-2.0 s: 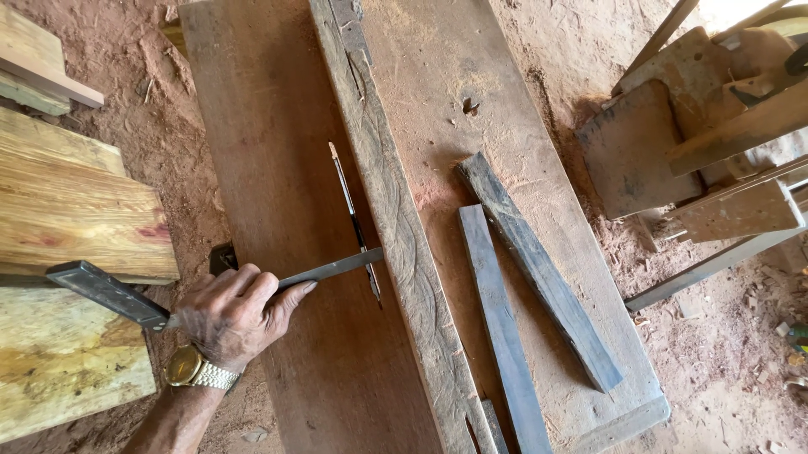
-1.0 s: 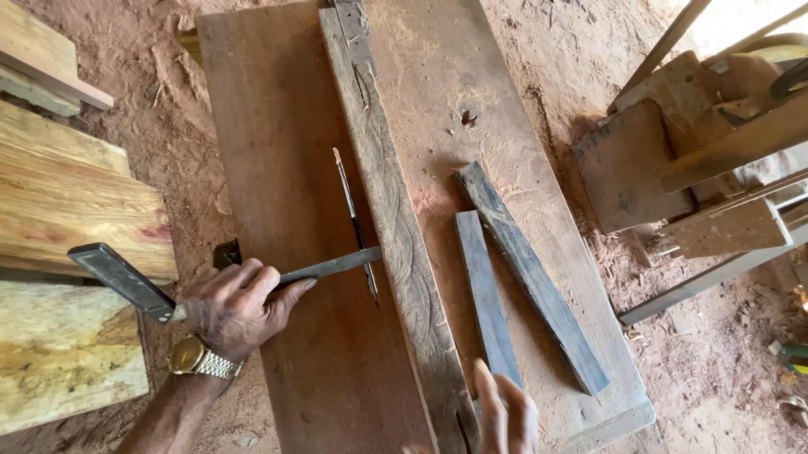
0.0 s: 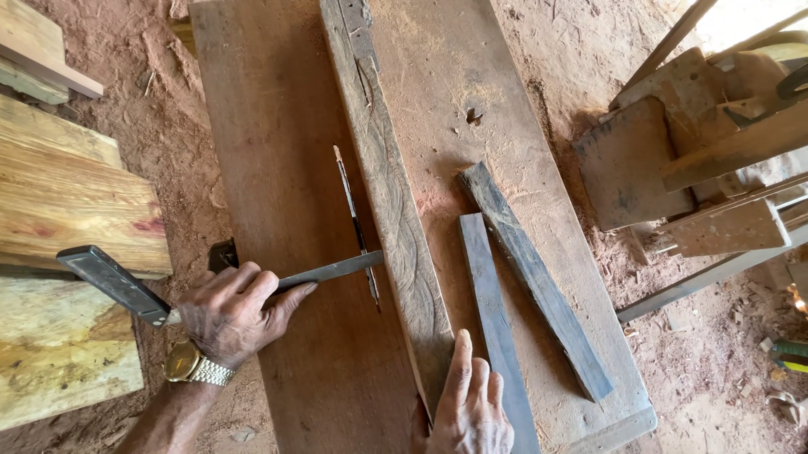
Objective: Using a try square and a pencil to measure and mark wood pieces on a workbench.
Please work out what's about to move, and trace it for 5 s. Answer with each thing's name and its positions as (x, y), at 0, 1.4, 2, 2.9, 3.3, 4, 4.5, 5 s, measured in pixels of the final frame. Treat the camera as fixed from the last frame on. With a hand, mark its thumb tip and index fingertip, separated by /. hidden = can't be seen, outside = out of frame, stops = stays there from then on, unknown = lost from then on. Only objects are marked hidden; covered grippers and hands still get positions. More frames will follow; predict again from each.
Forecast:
try square with black handle and steel blade: (288, 281) (288, 283) (280, 279) (271, 283) (276, 283) stops
right hand: (422, 391)/(468, 330) (417, 394)/(456, 333) (412, 392)/(444, 329) (418, 404)/(444, 335) (420, 408)/(450, 338) (421, 409)/(451, 339) (421, 409)/(450, 339) (416, 403)/(446, 337)

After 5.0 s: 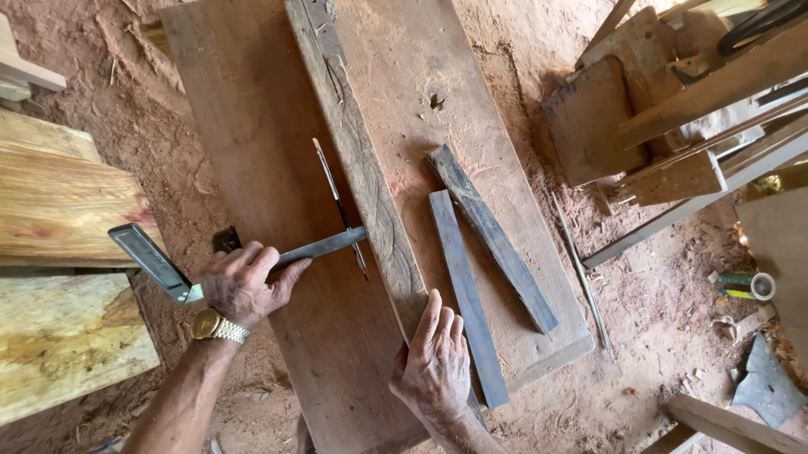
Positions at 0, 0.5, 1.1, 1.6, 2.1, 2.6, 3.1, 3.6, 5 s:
try square with black handle and steel blade: (287, 257) (285, 260) (286, 262) (287, 262) (286, 262) (295, 419) outside outside outside
left hand: (308, 256)/(267, 273) (303, 260)/(265, 276) (302, 261)/(266, 279) (303, 262)/(266, 278) (304, 262)/(266, 279) (327, 421)/(277, 427) outside outside outside
right hand: (412, 347)/(434, 291) (404, 352)/(429, 296) (403, 353)/(429, 298) (403, 355)/(429, 298) (403, 355)/(429, 299) (401, 411)/(446, 356) outside outside outside

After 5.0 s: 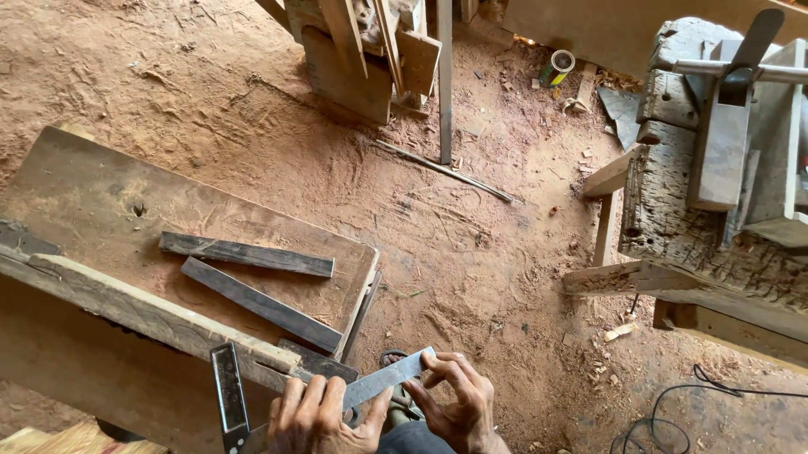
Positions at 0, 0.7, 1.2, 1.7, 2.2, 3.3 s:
try square with black handle and steel blade: (353, 393) (356, 393) (358, 395) (353, 403) (354, 411) (351, 409)
left hand: (386, 390)/(342, 408) (388, 390)/(346, 406) (388, 393)/(347, 408) (386, 401)/(345, 405) (384, 409)/(345, 405) (382, 407)/(343, 412)
right hand: (405, 383)/(424, 358) (406, 383)/(426, 358) (406, 385)/(426, 363) (405, 391)/(424, 367) (404, 399)/(426, 378) (401, 394)/(419, 375)

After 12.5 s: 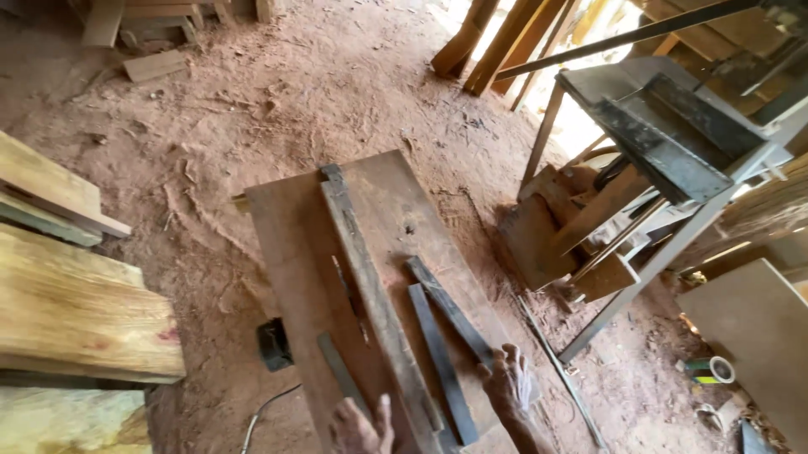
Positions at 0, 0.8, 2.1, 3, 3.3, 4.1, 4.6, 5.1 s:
try square with black handle and steel blade: (347, 381) (269, 414) outside outside stops
dark wood strip with rough grain: (454, 315) (452, 420) (472, 426) (467, 420) stops
left hand: (384, 394)/(353, 409) outside/(312, 441) outside outside outside stops
right hand: (479, 367)/(494, 351) outside outside outside stops

